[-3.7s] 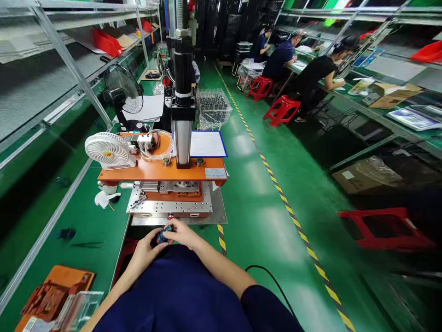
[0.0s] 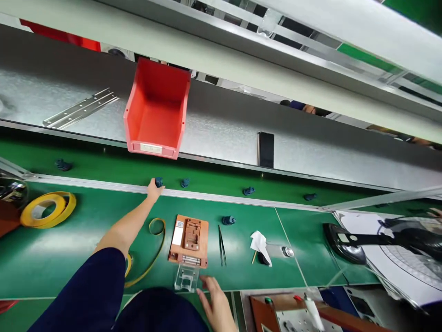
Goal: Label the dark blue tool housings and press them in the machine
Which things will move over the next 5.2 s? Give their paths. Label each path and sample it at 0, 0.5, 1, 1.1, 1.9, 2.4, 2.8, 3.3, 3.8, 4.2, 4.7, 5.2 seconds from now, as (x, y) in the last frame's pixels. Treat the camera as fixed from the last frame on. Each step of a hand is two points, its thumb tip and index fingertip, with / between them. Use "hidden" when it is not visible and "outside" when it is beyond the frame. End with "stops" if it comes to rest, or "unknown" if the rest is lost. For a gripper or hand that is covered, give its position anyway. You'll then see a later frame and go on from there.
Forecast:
dark blue tool housing: (184, 183) (184, 183) (192, 190) (190, 199) (198, 243) (194, 235) (195, 232) stops
black tweezers: (222, 245) (222, 245) (222, 245) (222, 245) (222, 245) (222, 245) (223, 242) (225, 245) (208, 237) (186, 229) (216, 230) (219, 229)
yellow label roll with loose strip: (127, 265) (127, 265) (127, 265) (127, 265) (127, 265) (127, 265) (127, 265) (127, 265) (122, 268) stops
clear hinged jig cover: (186, 279) (186, 279) (186, 279) (186, 279) (191, 278) (183, 288) (193, 248) stops
left hand: (166, 184)/(163, 181) (171, 180)/(159, 172) (193, 180)/(191, 183) (191, 187)/(195, 192) (198, 258)/(199, 266) (188, 279)/(179, 269) (192, 243)/(193, 238) (175, 231)/(173, 225) (161, 237)/(158, 235) (163, 242)/(159, 246) (169, 231)/(162, 223) (193, 263)/(197, 251)
right hand: (203, 288)/(199, 279) (206, 284)/(204, 280) (211, 285)/(208, 279) (211, 284)/(208, 278) (201, 259)/(202, 231) (193, 245)/(194, 224) (221, 249)/(227, 245) (226, 255)/(227, 255) (196, 241)/(195, 237) (176, 234)/(177, 231) (202, 232)/(203, 231) (207, 233)/(208, 232)

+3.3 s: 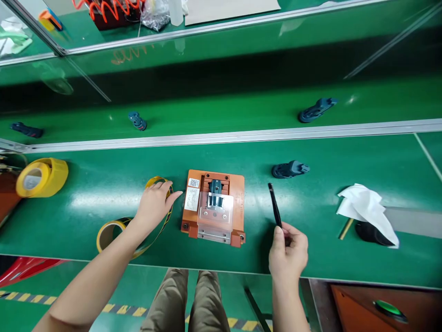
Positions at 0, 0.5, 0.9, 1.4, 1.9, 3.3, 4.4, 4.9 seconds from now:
black tweezers: (276, 208) (237, 203) (190, 192) (256, 188) (261, 185) (314, 194) (269, 206) (269, 206)
clear hinged jig cover: (215, 214) (215, 214) (215, 214) (215, 214) (215, 214) (215, 214) (211, 256) (212, 257)
left hand: (177, 194)/(174, 185) (155, 204)/(153, 200) (155, 212)/(153, 217) (169, 194)/(162, 184) (213, 238)/(219, 222) (220, 235)/(220, 202) (201, 263)/(214, 255) (200, 262)/(213, 255)
right hand: (277, 227)/(279, 224) (208, 211)/(209, 203) (169, 201)/(174, 195) (222, 195)/(226, 192) (234, 195)/(236, 192) (269, 192)/(270, 189) (220, 213)/(210, 206) (222, 213)/(209, 202)

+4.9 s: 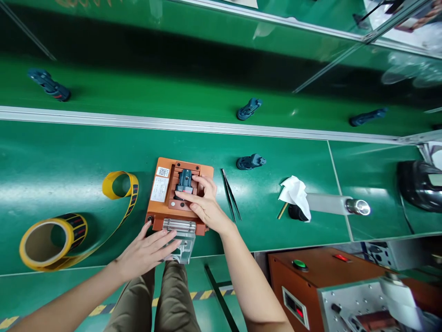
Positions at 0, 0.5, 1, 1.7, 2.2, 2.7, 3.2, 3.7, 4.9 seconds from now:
dark blue tool housing: (184, 182) (183, 186) (224, 309) hidden hidden hidden hidden hidden outside
clear hinged jig cover: (178, 245) (176, 245) (182, 277) stops
left hand: (165, 252)/(178, 243) (166, 255)/(178, 240) (158, 275)/(176, 255) unknown
right hand: (190, 202)/(178, 191) (177, 202)/(190, 184) outside unknown

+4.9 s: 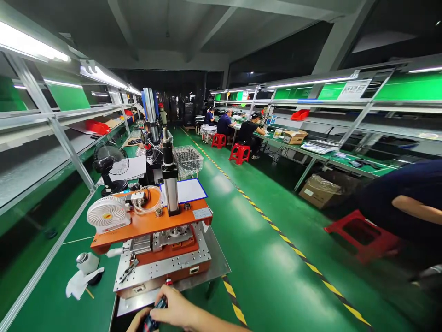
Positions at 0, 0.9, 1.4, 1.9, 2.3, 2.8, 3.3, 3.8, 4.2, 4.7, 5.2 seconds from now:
dark blue tool housing: (155, 315) (150, 323) outside outside outside outside outside outside outside stops
right hand: (153, 319)/(155, 305) (147, 322)/(151, 309) (139, 325)/(146, 323) outside outside/(141, 329) outside/(141, 328) outside/(141, 329) outside/(143, 331) outside/(144, 331) outside outside

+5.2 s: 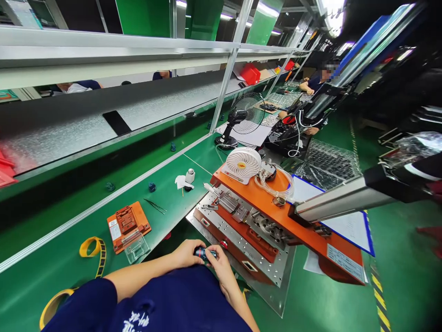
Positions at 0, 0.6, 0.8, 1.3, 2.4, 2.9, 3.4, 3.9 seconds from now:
dark blue tool housing: hidden hidden hidden (268, 236) (302, 290) (210, 258) (138, 232) (80, 211)
dark blue tool housing: (205, 254) (208, 254) (211, 254) (226, 244) (266, 236) (267, 237) hidden hidden
left hand: (203, 265)/(207, 251) (206, 263)/(212, 251) (208, 262)/(214, 252) (227, 251)/(227, 240) (266, 237)/(264, 230) (204, 199)/(201, 199) (200, 249)/(202, 235) (91, 209)/(89, 207)
right hand: (206, 250)/(207, 251) (211, 250)/(212, 252) (214, 249)/(215, 251) (259, 246)/(258, 239) (299, 292)/(295, 292) unknown

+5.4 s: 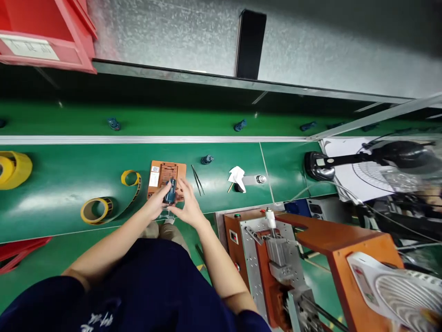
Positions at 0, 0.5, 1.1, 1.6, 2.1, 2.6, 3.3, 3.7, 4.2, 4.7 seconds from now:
dark blue tool housing: (171, 191) (169, 175) stops
black tweezers: (198, 180) (198, 180) (197, 178) (199, 180) (204, 178) (211, 178) (168, 164) (159, 163) (189, 168) (192, 170)
yellow label roll with loose strip: (97, 210) (97, 210) (97, 210) (103, 208) (100, 204) (104, 198) (104, 201) (103, 201) (107, 201) (114, 199)
clear hinged jig cover: (166, 215) (166, 215) (169, 190) stops
left hand: (171, 182)/(177, 188) (158, 207)/(154, 205) (158, 188)/(163, 184) (127, 209)/(123, 202) (127, 188)/(126, 183) (146, 161)/(142, 157) (135, 176)/(132, 177) (136, 177)/(136, 179) (141, 172)/(135, 164) (168, 201)/(172, 191)
right hand: (170, 207)/(177, 181) (168, 184)/(169, 164) (198, 182)/(202, 177) (199, 187)/(201, 186) (203, 187)/(205, 187) (205, 184)/(208, 184) (157, 168)/(159, 165) (148, 169)/(151, 168) (177, 172)/(180, 172) (181, 174)/(182, 173)

